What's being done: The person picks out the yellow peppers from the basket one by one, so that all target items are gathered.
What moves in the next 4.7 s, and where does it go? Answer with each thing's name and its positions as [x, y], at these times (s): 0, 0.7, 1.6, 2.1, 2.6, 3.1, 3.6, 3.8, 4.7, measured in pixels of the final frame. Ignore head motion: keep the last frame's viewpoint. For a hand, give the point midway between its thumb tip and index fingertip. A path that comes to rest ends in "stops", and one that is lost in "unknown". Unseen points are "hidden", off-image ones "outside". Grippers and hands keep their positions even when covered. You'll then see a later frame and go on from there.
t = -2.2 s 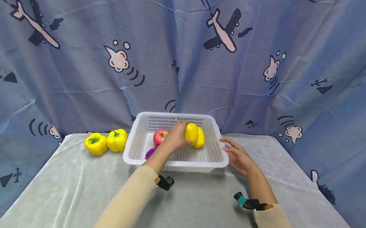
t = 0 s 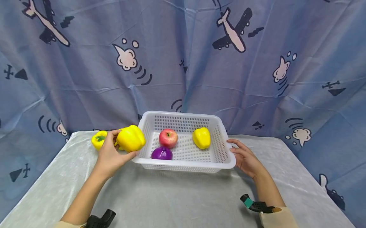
yellow bell pepper: [131, 139] [134, 139] [127, 137] [123, 139] [115, 141] [116, 146] [119, 150] [119, 150] [120, 154]
left hand: [137, 142] [135, 137] [134, 136] [128, 135] [121, 137] [124, 144] [126, 147] [127, 149] [128, 153]

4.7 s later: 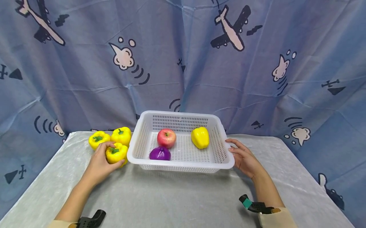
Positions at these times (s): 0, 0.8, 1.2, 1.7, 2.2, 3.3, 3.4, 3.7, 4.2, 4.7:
left hand: [126, 153] [128, 147] [131, 134] [158, 119] [188, 115] [213, 125] [212, 127] [210, 130] [210, 134] [211, 136]

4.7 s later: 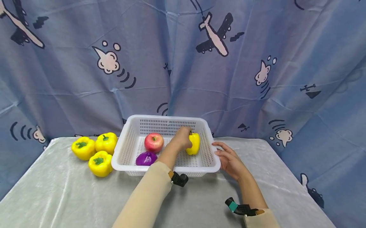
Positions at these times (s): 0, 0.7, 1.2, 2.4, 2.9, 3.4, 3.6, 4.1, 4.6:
yellow bell pepper: [192, 144] [194, 143] [195, 140] [180, 144] [162, 148] [153, 149] [150, 149] [136, 149] [122, 149]
left hand: [198, 139] [204, 138] [205, 135] [190, 142] [172, 146] [163, 148] [159, 149] [146, 149] [132, 149]

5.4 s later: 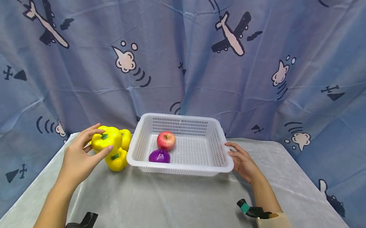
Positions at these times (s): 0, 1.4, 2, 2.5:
yellow bell pepper: [107, 141] [92, 155] [92, 158] [92, 159]
left hand: [117, 140] [101, 153] [102, 157] [101, 157]

